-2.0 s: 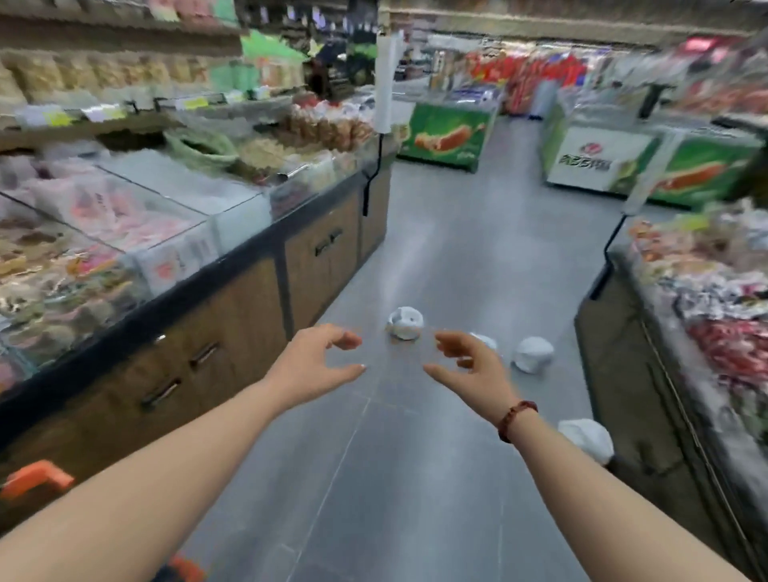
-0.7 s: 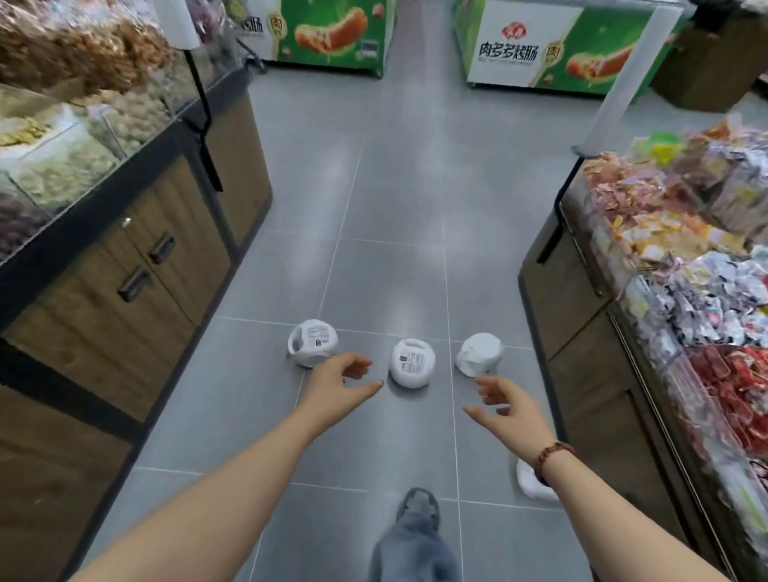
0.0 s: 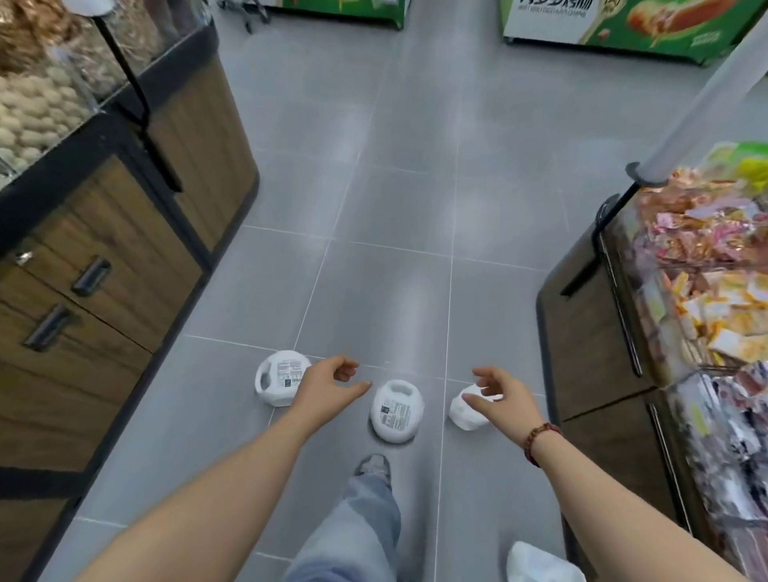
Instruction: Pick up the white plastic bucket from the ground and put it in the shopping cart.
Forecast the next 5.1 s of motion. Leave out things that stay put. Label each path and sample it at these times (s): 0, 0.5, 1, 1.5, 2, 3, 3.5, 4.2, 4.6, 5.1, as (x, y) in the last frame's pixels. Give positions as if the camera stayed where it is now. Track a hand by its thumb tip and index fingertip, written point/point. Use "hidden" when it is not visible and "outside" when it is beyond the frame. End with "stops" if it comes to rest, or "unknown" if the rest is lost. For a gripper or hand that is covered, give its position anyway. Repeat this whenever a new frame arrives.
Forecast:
white plastic detergent jug: (397, 410) (397, 410) (397, 410) (397, 403) (398, 408) (296, 242) outside hidden hidden hidden
left hand: (368, 384)/(359, 367) (384, 322)/(371, 312) (389, 369)/(374, 366) (391, 399)/(367, 401) (394, 405)/(374, 409) (289, 249)/(248, 224) outside unknown
right hand: (462, 399)/(468, 376) (442, 328)/(443, 314) (424, 347)/(421, 339) (398, 385)/(395, 370) (390, 387)/(386, 379) (302, 232)/(302, 199) outside unknown

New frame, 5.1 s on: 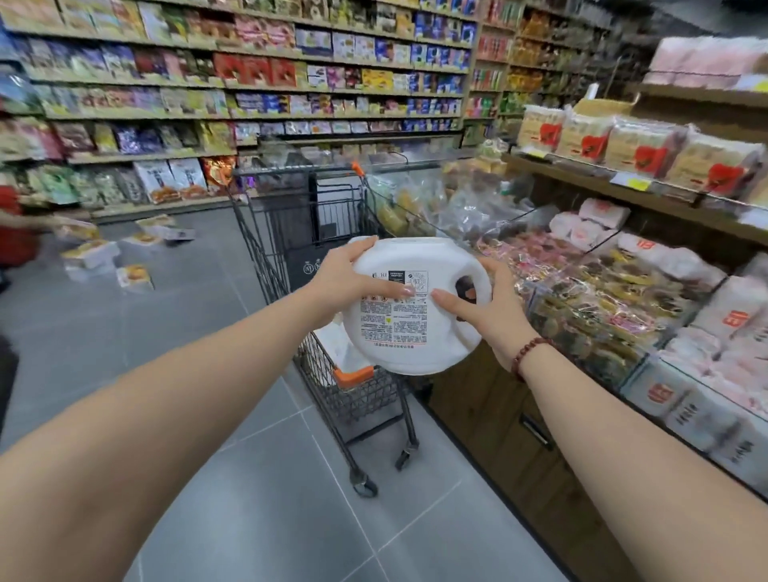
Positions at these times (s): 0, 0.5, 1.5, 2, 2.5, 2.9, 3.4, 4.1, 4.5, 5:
white plastic detergent jug: (415, 306) (303, 225) (326, 214) (328, 227) (330, 237) (329, 233) (328, 228) hidden hidden hidden
left hand: (413, 292)/(386, 240) (299, 223)/(298, 192) (324, 228)/(333, 212) (324, 251)/(337, 238) (320, 258)/(340, 246) (329, 246)/(345, 238) (364, 272)/(373, 269) (311, 571)/(319, 572) outside unknown
right hand: (434, 291)/(470, 260) (317, 222)/(351, 205) (331, 226)/(355, 218) (324, 249)/(353, 245) (322, 259)/(352, 257) (333, 258)/(360, 261) (361, 289)/(374, 292) outside outside unknown

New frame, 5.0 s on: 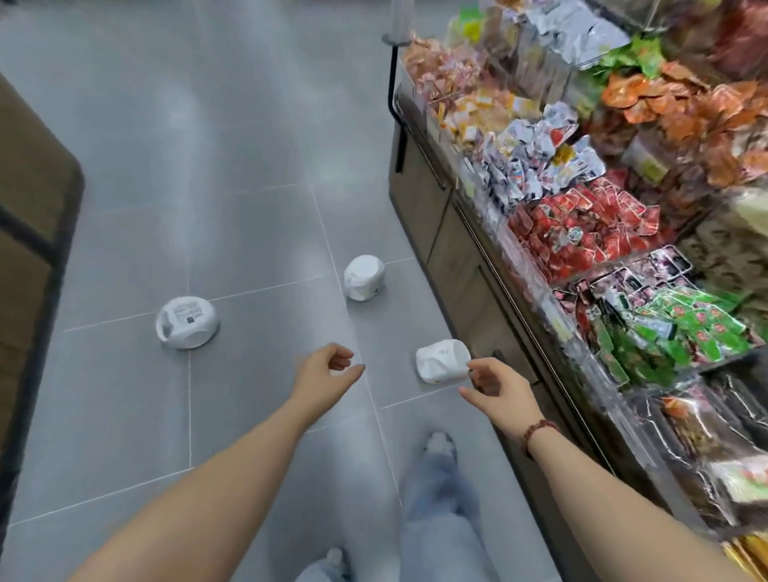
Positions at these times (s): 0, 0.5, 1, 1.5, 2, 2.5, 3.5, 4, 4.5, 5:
white plastic detergent jug: (443, 361) (443, 361) (443, 361) (448, 354) (429, 353) (398, 280) (261, 156) outside hidden hidden
left hand: (361, 366)/(354, 360) (411, 302)/(398, 297) (408, 338)/(398, 335) (413, 363)/(405, 361) (404, 355)/(395, 354) (378, 274)/(365, 281) (221, 162)/(148, 167) unknown
right hand: (459, 394)/(464, 371) (452, 311)/(450, 299) (429, 338)/(428, 328) (419, 356)/(418, 353) (421, 346)/(422, 328) (399, 254)/(401, 253) (256, 128)/(230, 97) outside unknown

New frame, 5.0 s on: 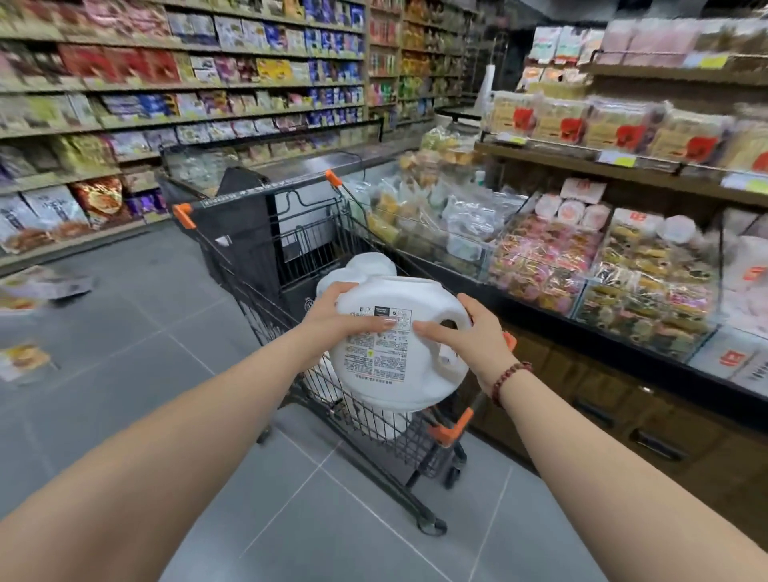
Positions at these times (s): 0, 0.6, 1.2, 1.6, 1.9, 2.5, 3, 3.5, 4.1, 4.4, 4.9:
white plastic detergent jug: (400, 343) (337, 255) (311, 268) (311, 286) (310, 287) (307, 290) hidden hidden hidden hidden hidden
left hand: (391, 324)/(365, 289) (333, 259)/(320, 234) (305, 287)/(318, 262) (297, 310)/(316, 283) (295, 312)/(318, 282) (362, 273)/(370, 265) (528, 390)/(535, 376) outside outside outside outside
right hand: (413, 326)/(437, 318) (347, 258)/(366, 243) (308, 287)/(341, 265) (304, 313)/(334, 286) (303, 313)/(335, 287) (373, 283)/(393, 277) (570, 438)/(607, 452) outside unknown

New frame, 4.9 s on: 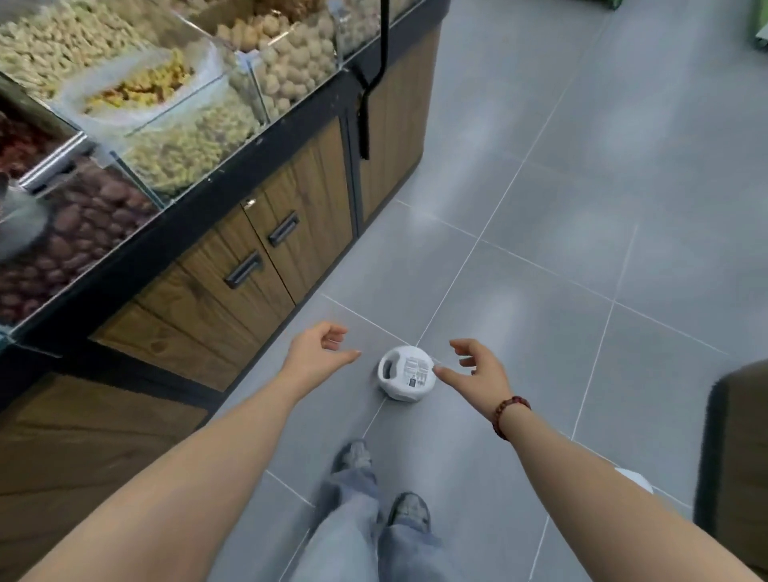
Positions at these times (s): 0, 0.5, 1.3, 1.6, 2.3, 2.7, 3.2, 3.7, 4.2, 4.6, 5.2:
white plastic detergent jug: (406, 373) (406, 373) (407, 372) (412, 374) (380, 310) (385, 242) (405, 196) (411, 385) hidden hidden hidden
left hand: (359, 352)/(346, 333) (364, 319)/(357, 311) (369, 358)/(365, 354) (369, 363)/(369, 360) (367, 297)/(362, 297) (361, 235)/(361, 222) (379, 182)/(373, 144) (367, 374)/(301, 277) unknown
right hand: (435, 367)/(448, 343) (403, 331)/(413, 321) (366, 362)/(383, 360) (372, 363)/(384, 364) (379, 295)/(388, 301) (402, 219)/(416, 226) (428, 186)/(451, 179) (436, 354)/(426, 313) unknown

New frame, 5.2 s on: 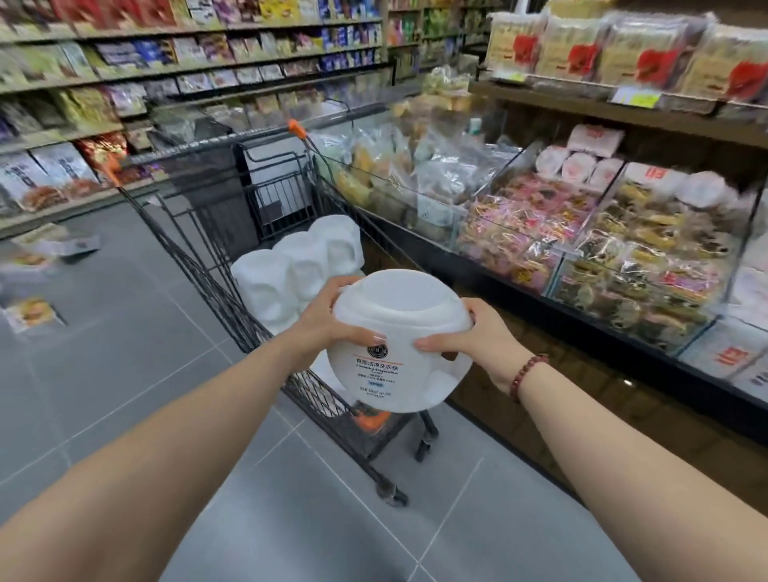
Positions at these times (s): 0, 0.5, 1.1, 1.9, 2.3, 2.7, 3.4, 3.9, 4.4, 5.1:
white plastic detergent jug: (400, 341) (391, 249) (375, 224) (374, 241) (365, 238) (363, 238) hidden hidden hidden hidden
left hand: (379, 341)/(368, 285) (376, 256)/(370, 224) (365, 253)/(380, 226) (360, 272)/(384, 243) (375, 256)/(390, 232) (434, 296)/(449, 285) unknown
right hand: (412, 344)/(423, 316) (400, 261)/(416, 229) (376, 251)/(403, 232) (372, 273)/(412, 254) (394, 277)/(429, 267) (462, 339)/(505, 337) unknown

